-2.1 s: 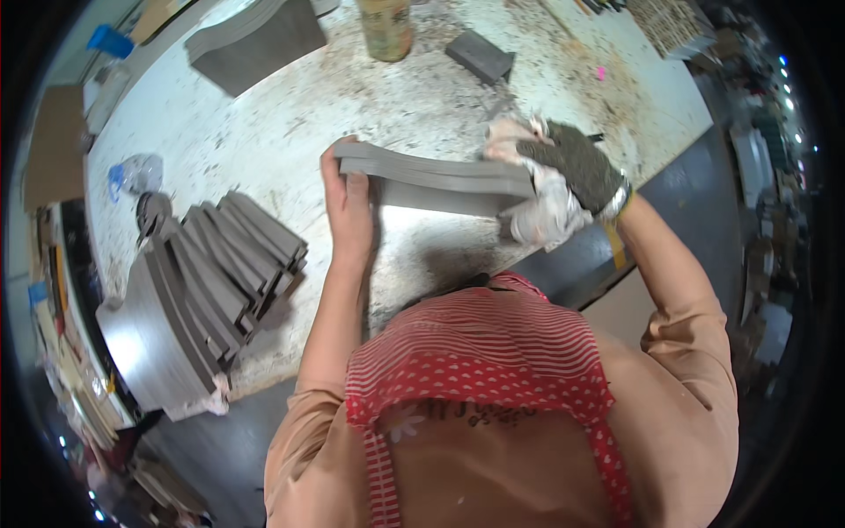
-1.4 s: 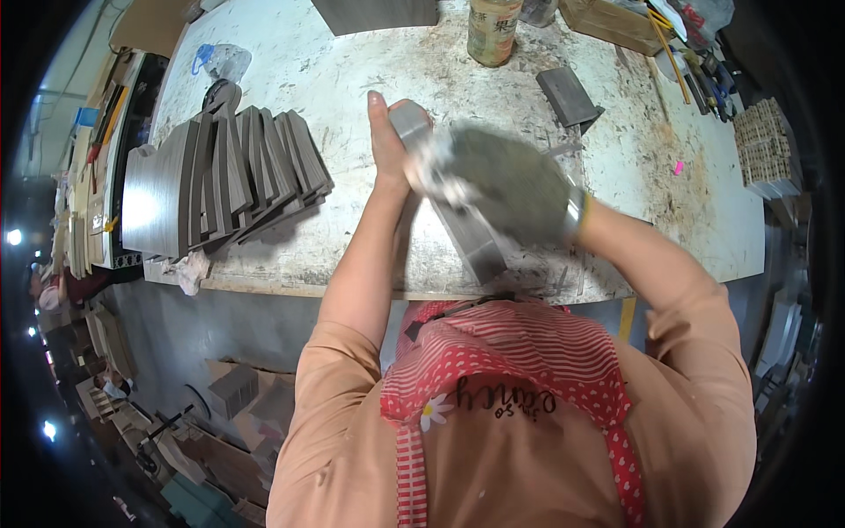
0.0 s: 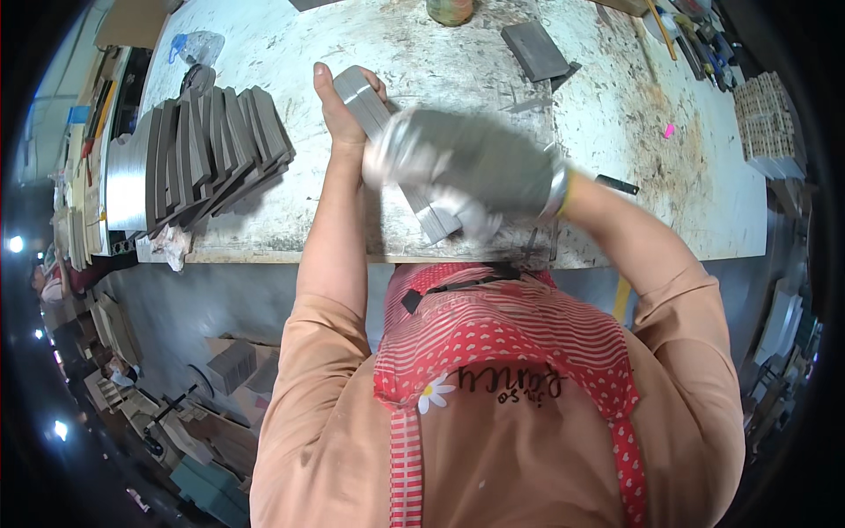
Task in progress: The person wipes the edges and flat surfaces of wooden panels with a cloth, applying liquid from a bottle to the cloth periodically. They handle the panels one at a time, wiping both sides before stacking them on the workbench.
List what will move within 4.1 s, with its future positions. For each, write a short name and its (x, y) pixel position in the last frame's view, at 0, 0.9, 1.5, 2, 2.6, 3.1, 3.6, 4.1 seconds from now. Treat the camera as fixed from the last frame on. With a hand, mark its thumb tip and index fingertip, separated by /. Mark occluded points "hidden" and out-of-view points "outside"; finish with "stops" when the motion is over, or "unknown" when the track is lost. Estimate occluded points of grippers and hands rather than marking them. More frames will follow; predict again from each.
stained white cloth: (420, 178) (428, 215) (496, 202) (498, 198) (419, 204) (455, 225) (539, 199) (415, 156)
pair of curved grey wooden panels: (393, 152) (394, 144) (402, 149) (399, 153) (378, 116) (392, 162) (374, 167) (371, 143)
left hand: (311, 64)/(372, 81) (322, 56)/(378, 81) (320, 63)/(375, 83) (318, 64)/(374, 83) (405, 200)/(439, 148) (407, 190)/(415, 164) (409, 196)/(403, 157) (432, 184)/(418, 137)
right hand: (450, 169)/(414, 146) (462, 251)/(437, 237) (507, 209)/(486, 196) (510, 189)/(482, 158) (439, 207)/(415, 167) (457, 236)/(426, 222) (517, 196)/(497, 159) (450, 186)/(419, 152)

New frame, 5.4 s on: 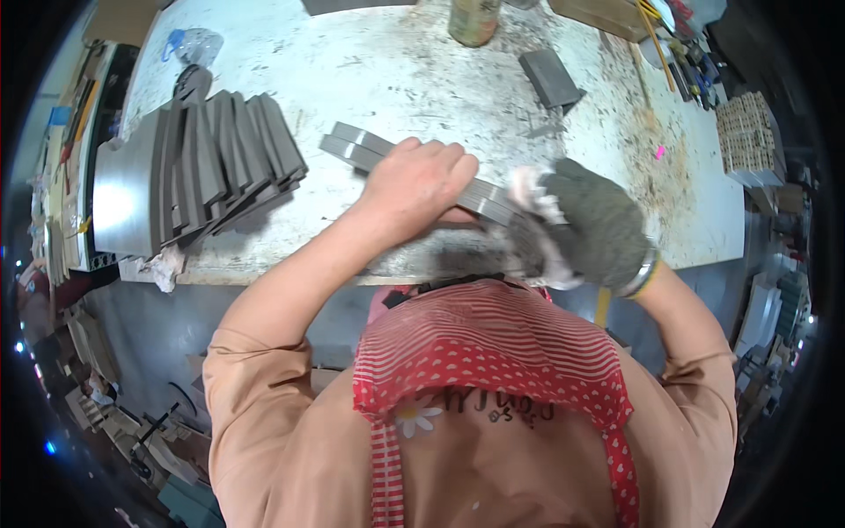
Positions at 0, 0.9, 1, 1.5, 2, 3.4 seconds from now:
stained white cloth: (537, 224) (590, 187) (563, 196) (506, 205) (498, 197) (523, 182)
pair of curved grey wooden panels: (420, 174) (350, 183) (41, 240) (132, 190) (106, 187) (106, 187)
left hand: (470, 216)/(457, 172) (425, 25)/outside unknown
right hand: (548, 217)/(536, 186) (599, 171)/(601, 136) (568, 173)/(566, 137) (502, 180)/(504, 151) (498, 171)/(516, 142) (533, 169)/(537, 166)

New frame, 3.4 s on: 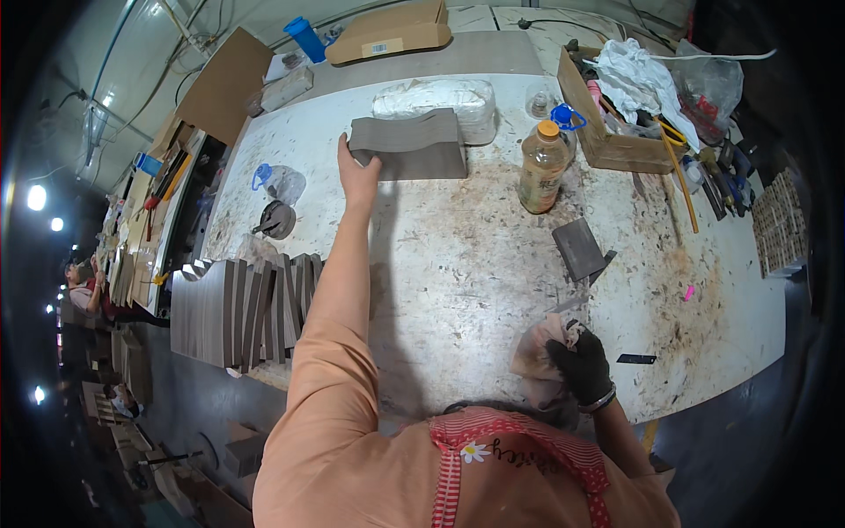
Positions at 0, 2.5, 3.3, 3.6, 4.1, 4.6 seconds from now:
stained white cloth: (541, 354) (497, 322) (618, 292) (566, 325) (518, 372) (452, 288)
pair of curved grey wooden panels: (409, 158) (486, 348) (487, 330) (487, 318) (469, 329) (476, 352)
left hand: (378, 153)/(345, 131) (472, 372)/(472, 337) (452, 358)/(450, 322) (446, 328)/(444, 286) (423, 238)/(465, 259) (460, 255)/(479, 250)
right hand: (551, 343)/(556, 338) (498, 350)/(498, 326) (593, 269)/(601, 256) (569, 299)/(555, 281) (514, 358)/(506, 337) (460, 296)/(440, 259)

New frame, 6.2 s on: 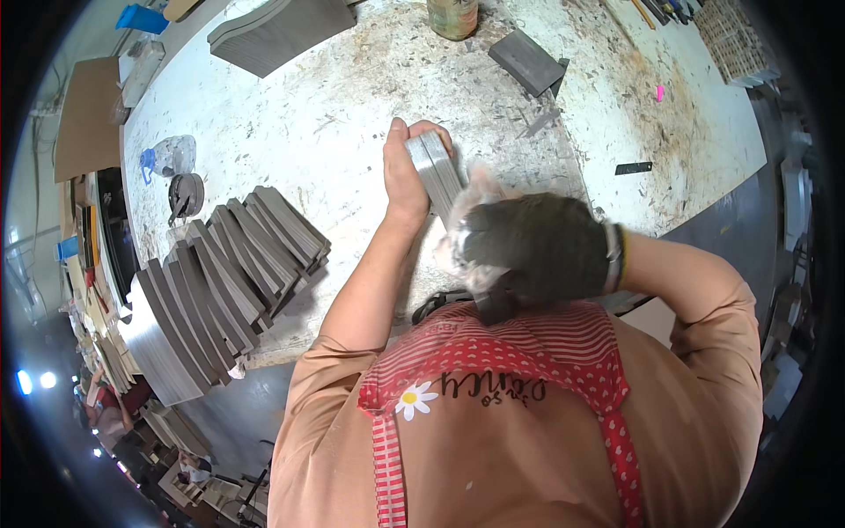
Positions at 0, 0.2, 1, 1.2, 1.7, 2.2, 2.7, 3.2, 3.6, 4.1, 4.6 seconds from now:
stained white cloth: (469, 231) (413, 163) (461, 243) (491, 283) (494, 209) (454, 245) (555, 237) (533, 206) (525, 233) (529, 218) (558, 209)
pair of curved grey wooden panels: (452, 211) (462, 236) (465, 219) (457, 198) (458, 212) (446, 184) (442, 203) (449, 238) (446, 275) (455, 248) (462, 221)
left hand: (391, 118)/(443, 139) (409, 122)/(440, 128) (385, 107)/(432, 118) (387, 108)/(439, 126) (385, 105)/(436, 108) (371, 92)/(428, 110) (331, 150)/(384, 136) (429, 270)/(403, 200) (421, 299)/(430, 225) (412, 254)/(426, 217) (450, 231)/(438, 196)
right hand: (490, 258)/(457, 230) (453, 202)/(412, 178) (453, 232)/(435, 210) (482, 260)/(480, 244) (468, 198)/(462, 133) (489, 268)/(454, 256) (568, 222)/(552, 194) (540, 213)/(540, 190) (526, 231)/(531, 204) (535, 214)/(529, 192) (559, 215)/(548, 186)

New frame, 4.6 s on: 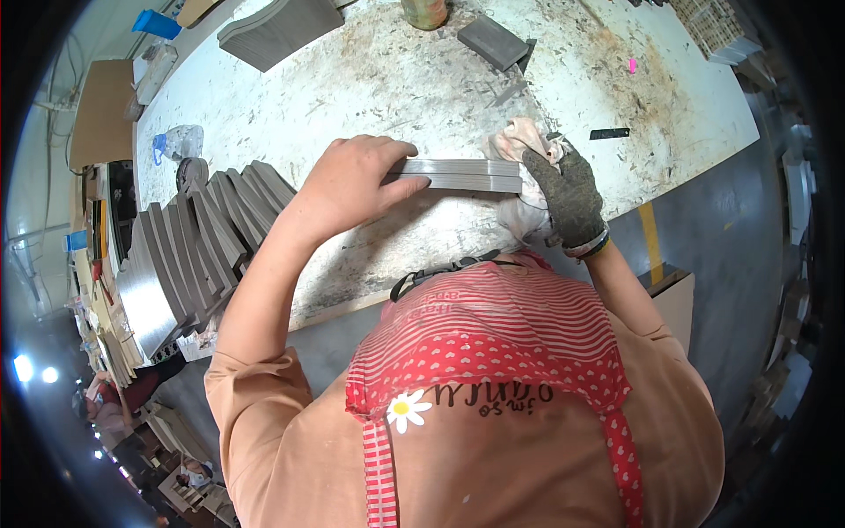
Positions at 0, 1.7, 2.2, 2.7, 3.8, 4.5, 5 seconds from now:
stained white cloth: (526, 165) (509, 184) (567, 152) (578, 148) (517, 130) (518, 146) (514, 125)
pair of curved grey wooden panels: (429, 174) (411, 170) (421, 169) (420, 183) (415, 160) (425, 151) (409, 174)
left hand: (417, 182)/(408, 154) (457, 190)/(442, 151) (460, 175)/(449, 143) (452, 188)/(451, 158) (459, 168)/(435, 129) (423, 168)/(405, 129) (410, 169)/(393, 141)
right hand: (529, 171)/(513, 143) (508, 152)/(513, 128) (548, 140)/(549, 127) (582, 117)/(591, 97) (512, 165)/(513, 127) (509, 138)/(514, 123) (515, 106)/(510, 92)

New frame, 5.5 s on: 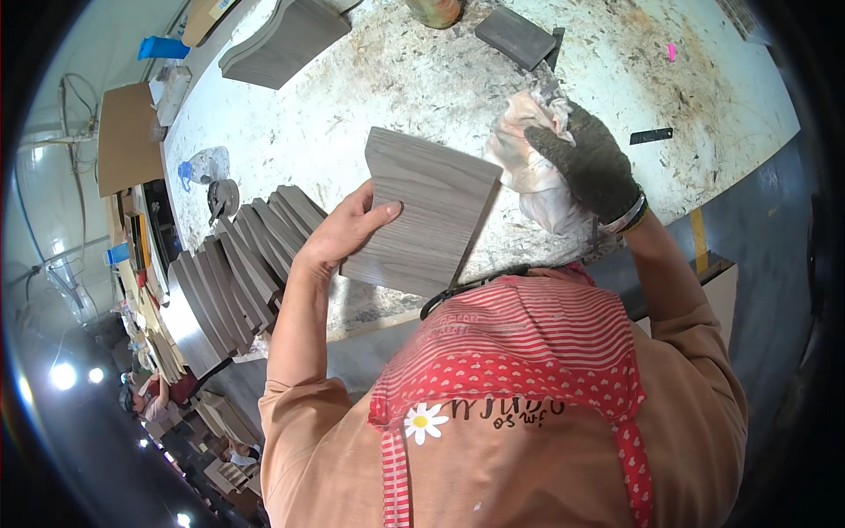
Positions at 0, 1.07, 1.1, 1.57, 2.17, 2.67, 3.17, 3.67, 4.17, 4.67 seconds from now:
stained white cloth: (533, 165) (534, 171) (537, 165) (516, 200) (489, 168) (432, 140) (430, 155) (423, 201) (526, 109) (507, 109)
pair of curved grey wooden panels: (422, 211) (436, 224) (439, 220) (442, 236) (464, 216) (482, 226) (490, 231) (485, 227) (482, 216) (480, 217)
left hand: (403, 200)/(401, 184) (420, 214)/(408, 197) (420, 212)/(406, 196) (427, 163)/(434, 153) (408, 118)/(453, 127) (414, 114)/(459, 102) (437, 113)/(466, 120) (424, 108)/(454, 132) (426, 100)/(472, 130) (383, 14)/(408, 32)
right hand: (533, 155)/(528, 119) (515, 148)/(511, 137) (516, 151)/(510, 136) (504, 174)/(491, 155) (466, 131)/(477, 118) (450, 173)/(433, 146) (448, 185)/(423, 141) (448, 213)/(418, 184) (534, 63)/(520, 43) (548, 93)/(530, 63)

